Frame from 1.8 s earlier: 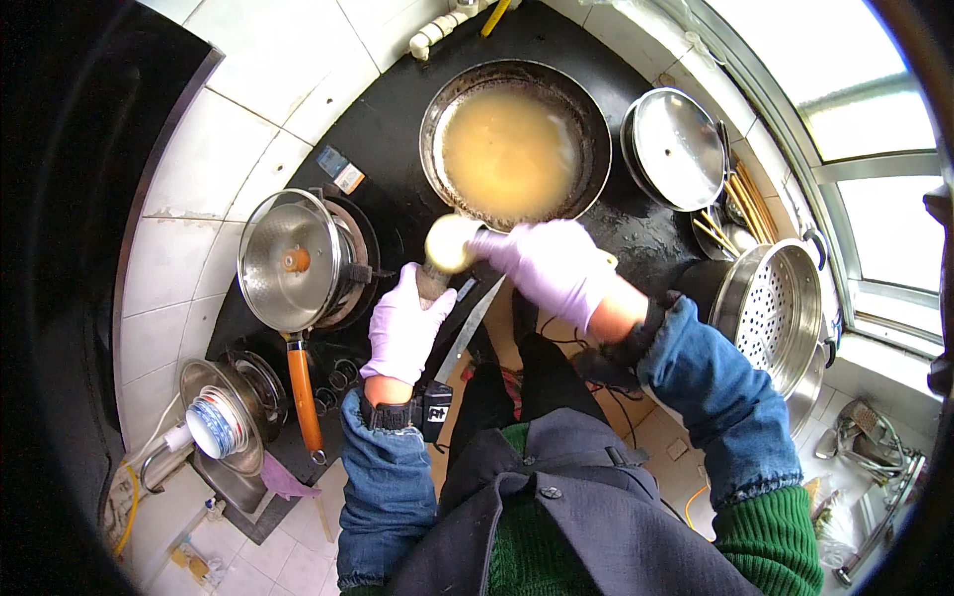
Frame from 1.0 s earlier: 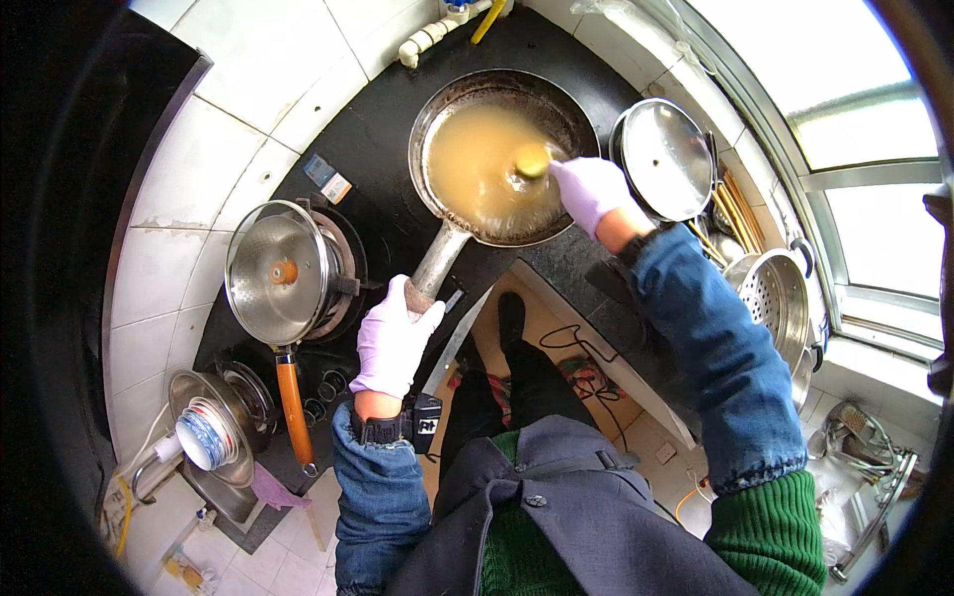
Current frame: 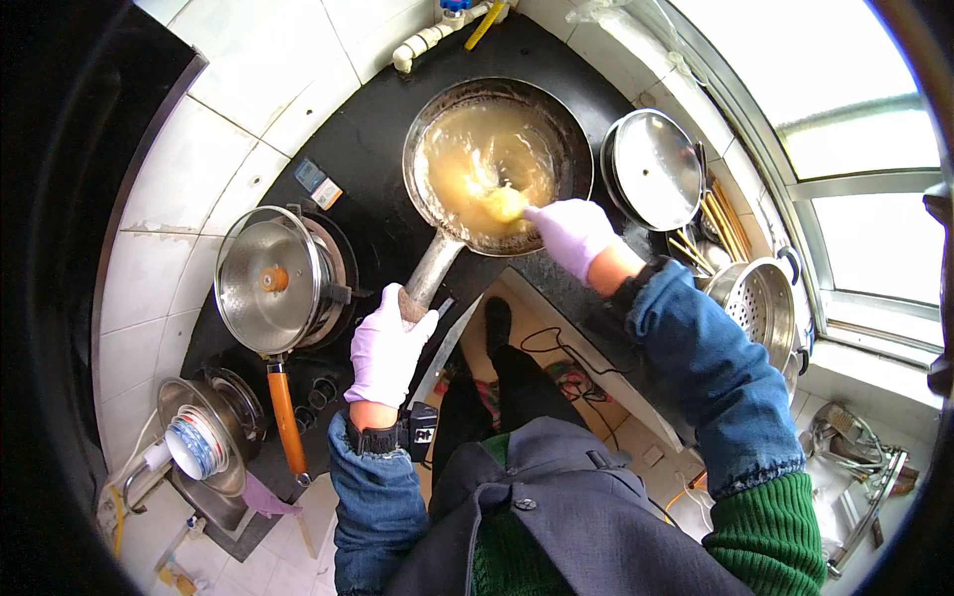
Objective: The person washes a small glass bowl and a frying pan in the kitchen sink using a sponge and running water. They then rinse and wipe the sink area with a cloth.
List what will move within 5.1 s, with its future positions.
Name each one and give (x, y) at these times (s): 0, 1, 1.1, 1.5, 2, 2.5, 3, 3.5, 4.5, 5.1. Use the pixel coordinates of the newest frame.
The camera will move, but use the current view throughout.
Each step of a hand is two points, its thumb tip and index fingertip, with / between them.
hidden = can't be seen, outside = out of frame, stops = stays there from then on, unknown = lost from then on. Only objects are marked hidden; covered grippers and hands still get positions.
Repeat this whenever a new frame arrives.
yellow dish brush: (511, 206) (421, 174) (421, 140) (531, 122) (536, 105) (477, 217) (538, 104) (484, 222) (499, 200) (558, 158)
right hand: (541, 215)/(539, 213) (467, 206)/(442, 180) (466, 174)/(444, 150) (551, 146)/(542, 133) (556, 112)/(557, 109) (512, 228)/(499, 230) (570, 116)/(569, 110) (521, 227)/(508, 225) (529, 209)/(516, 206) (579, 171)/(577, 172)

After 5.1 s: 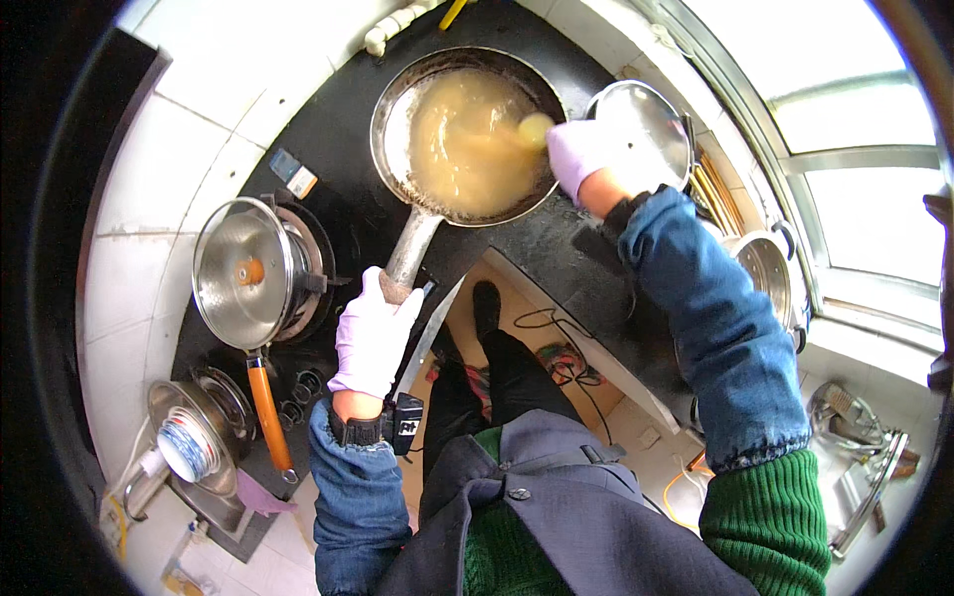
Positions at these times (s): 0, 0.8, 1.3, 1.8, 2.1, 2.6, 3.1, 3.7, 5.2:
dark frying pan with wooden handle: (468, 137) (472, 137) (480, 141) (443, 131) (467, 177) (459, 310) (452, 430) (349, 543) (206, 537)
yellow dish brush: (540, 133) (469, 150) (476, 178) (463, 103) (436, 210) (480, 357) (465, 437) (349, 556) (204, 545)
left hand: (418, 293)/(386, 284) (411, 257)/(396, 242) (409, 264)/(407, 259) (354, 294)/(365, 285) (412, 351)/(406, 349) (467, 460)/(461, 450) (504, 527)/(496, 521) (431, 586)/(426, 580) (246, 566)/(250, 561)
right hand: (562, 145)/(560, 146) (478, 207)/(474, 208) (462, 251)/(469, 228) (466, 251)/(480, 181) (464, 324)/(465, 264) (519, 407)/(511, 376) (521, 452)/(495, 443) (390, 562)/(366, 560) (232, 561)/(215, 555)

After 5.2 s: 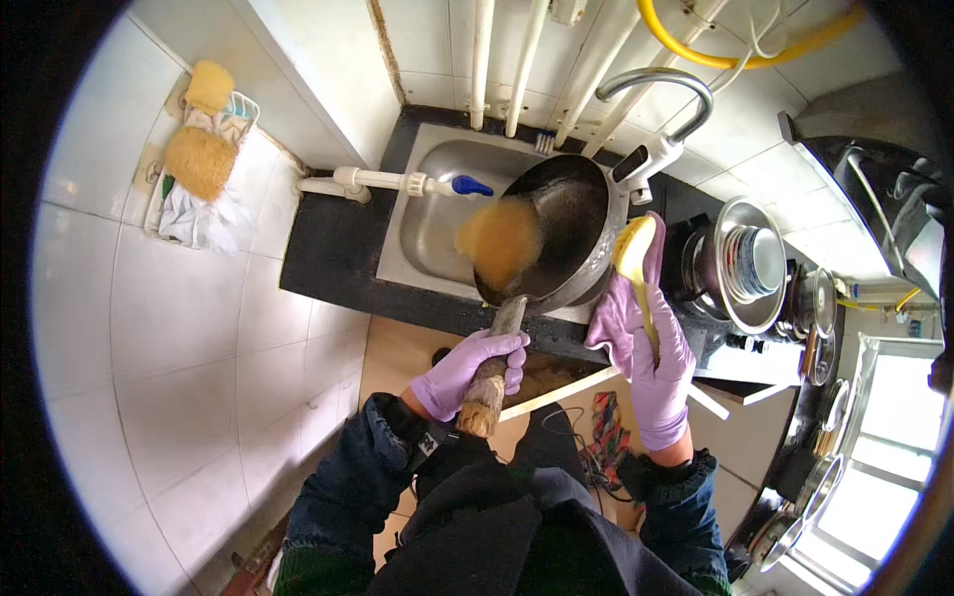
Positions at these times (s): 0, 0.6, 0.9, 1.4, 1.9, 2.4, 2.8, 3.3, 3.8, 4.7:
dark frying pan with wooden handle: (549, 234) (544, 221) (538, 229) (521, 222) (502, 238) (493, 227) (482, 207) (472, 212) (489, 220) (519, 237)
yellow dish brush: (635, 258) (542, 191) (528, 177) (433, 189) (440, 191) (438, 191) (544, 210) (519, 248) (531, 184) (502, 198)
left hand: (516, 340)/(524, 345) (501, 327)/(515, 329) (520, 332)/(532, 336) (518, 342)/(513, 331) (490, 357)/(481, 340) (478, 347)/(468, 328) (473, 326)/(462, 308) (464, 324)/(453, 303) (470, 336)/(460, 316) (498, 350)/(495, 336)
right hand: (640, 331)/(647, 293) (585, 256)/(576, 210) (577, 218)/(571, 197) (479, 211)/(473, 184) (485, 191)/(478, 181) (481, 193)/(472, 173) (571, 225)/(565, 213) (533, 252)/(530, 252) (551, 195)/(546, 192) (506, 221)/(498, 219)

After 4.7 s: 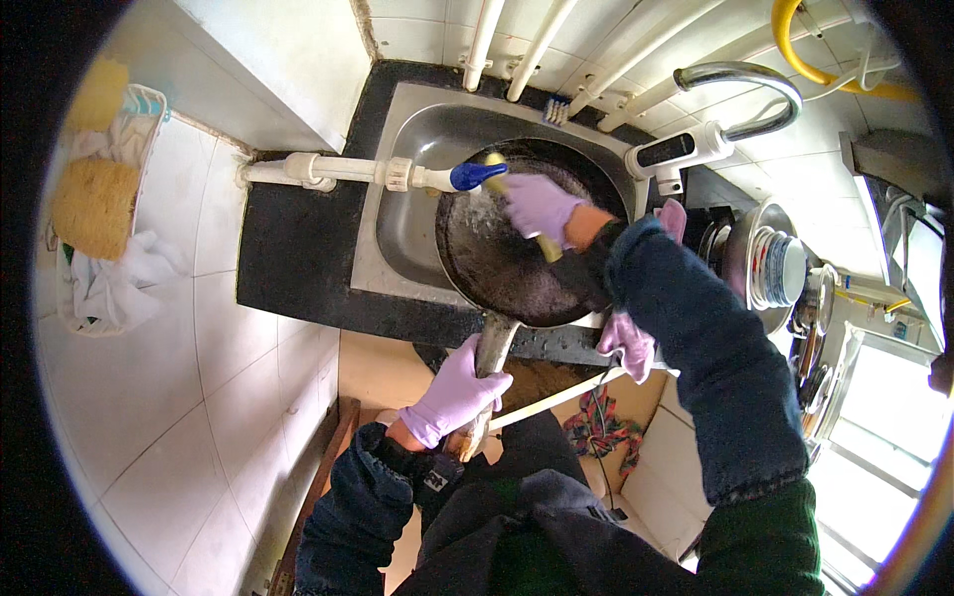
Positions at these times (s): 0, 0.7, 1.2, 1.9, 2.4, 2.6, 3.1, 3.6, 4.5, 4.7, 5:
dark frying pan with wooden handle: (529, 232) (521, 228) (513, 222) (529, 228) (523, 230) (519, 231) (523, 232) (552, 228) (529, 207) (513, 201) (502, 206)
yellow dish brush: (501, 176) (485, 191) (533, 278) (483, 188) (488, 248) (551, 223) (547, 180) (604, 201) (542, 177) (461, 257) (577, 208)
left hand: (509, 375)/(501, 353) (495, 371)/(483, 340) (491, 368)/(478, 335) (506, 374)/(492, 340) (500, 378)/(486, 343) (503, 378)/(489, 344) (513, 380)/(497, 348) (524, 364)/(529, 346) (483, 364)/(483, 329) (475, 353)/(472, 320) (464, 351)/(457, 321)
right hand: (506, 204)/(496, 201) (528, 207)/(510, 198) (564, 266)/(542, 267) (514, 188)/(514, 184) (526, 246)/(533, 245) (570, 234)/(575, 233) (569, 205)/(571, 204) (641, 229)/(640, 220) (570, 217)/(566, 197) (502, 266)/(495, 262) (609, 215)/(600, 214)

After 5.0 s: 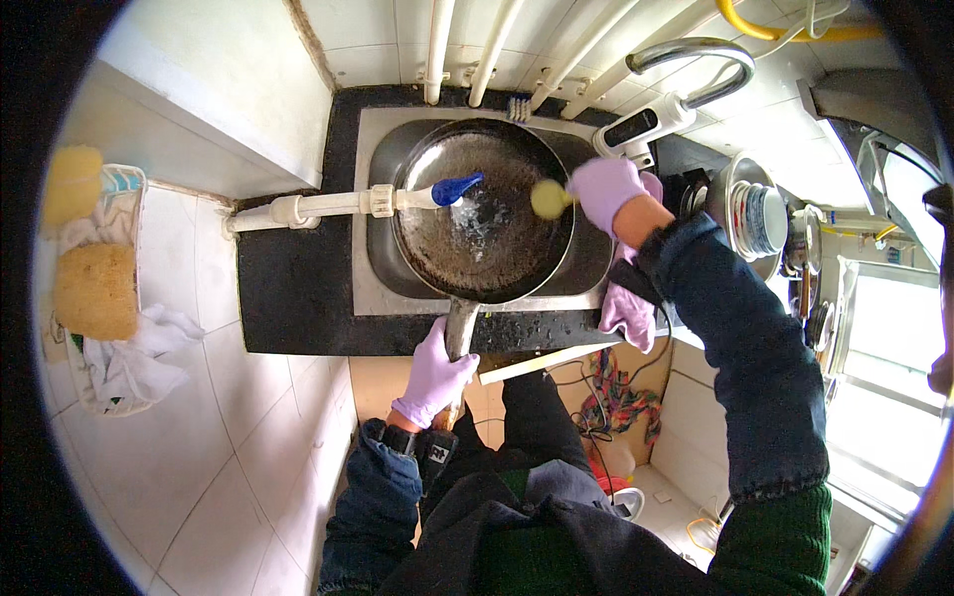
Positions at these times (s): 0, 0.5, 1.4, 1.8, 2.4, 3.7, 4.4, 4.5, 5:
dark frying pan with wooden handle: (483, 210) (476, 207) (500, 226) (503, 223) (498, 219) (508, 227) (544, 216) (538, 219) (498, 206)
yellow dish brush: (555, 198) (515, 269) (513, 165) (436, 226) (485, 222) (466, 214) (556, 201) (561, 213) (440, 248)
left hand: (473, 354)/(461, 327) (470, 350)/(454, 322) (489, 366)/(477, 339) (492, 365)/(482, 333) (483, 364)/(471, 328) (497, 365)/(488, 339) (519, 365)/(536, 346) (524, 371)/(532, 350) (487, 354)/(472, 321)
right hand: (587, 199)/(578, 199) (551, 270)/(542, 269) (567, 201)/(550, 190) (464, 250)/(444, 230) (543, 228)/(514, 220) (513, 223)/(493, 214) (655, 239)/(613, 204) (648, 244)/(610, 214) (488, 255)/(475, 247)

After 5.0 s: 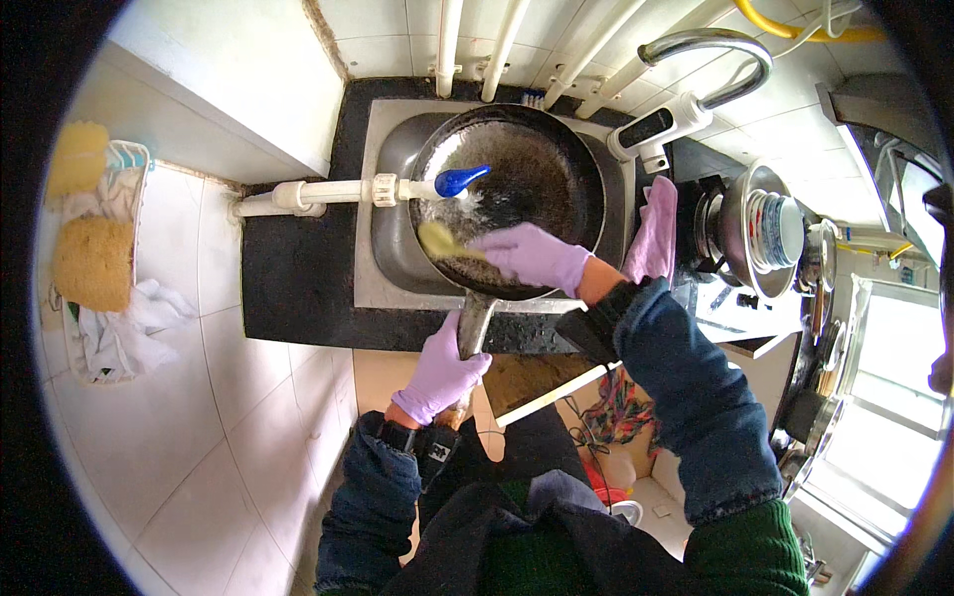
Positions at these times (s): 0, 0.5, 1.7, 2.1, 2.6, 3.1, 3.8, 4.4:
dark frying pan with wooden handle: (507, 203) (502, 211) (511, 212) (499, 218) (493, 213) (510, 215) (497, 223) (508, 227)
yellow dish brush: (446, 243) (468, 140) (430, 195) (541, 186) (501, 291) (458, 247) (491, 190) (474, 270)
left hand: (487, 354)/(474, 319) (483, 357)/(472, 322) (492, 365)/(484, 332) (490, 367)/(479, 335) (478, 364)/(467, 328) (487, 366)/(477, 329) (484, 372)/(471, 334) (492, 375)/(481, 340)
right hand: (493, 253)/(481, 245) (527, 138)/(504, 129) (482, 234)/(464, 207) (567, 213)/(558, 190) (533, 283)/(513, 277) (505, 243)/(484, 237) (526, 211)/(512, 202) (516, 265)/(502, 256)

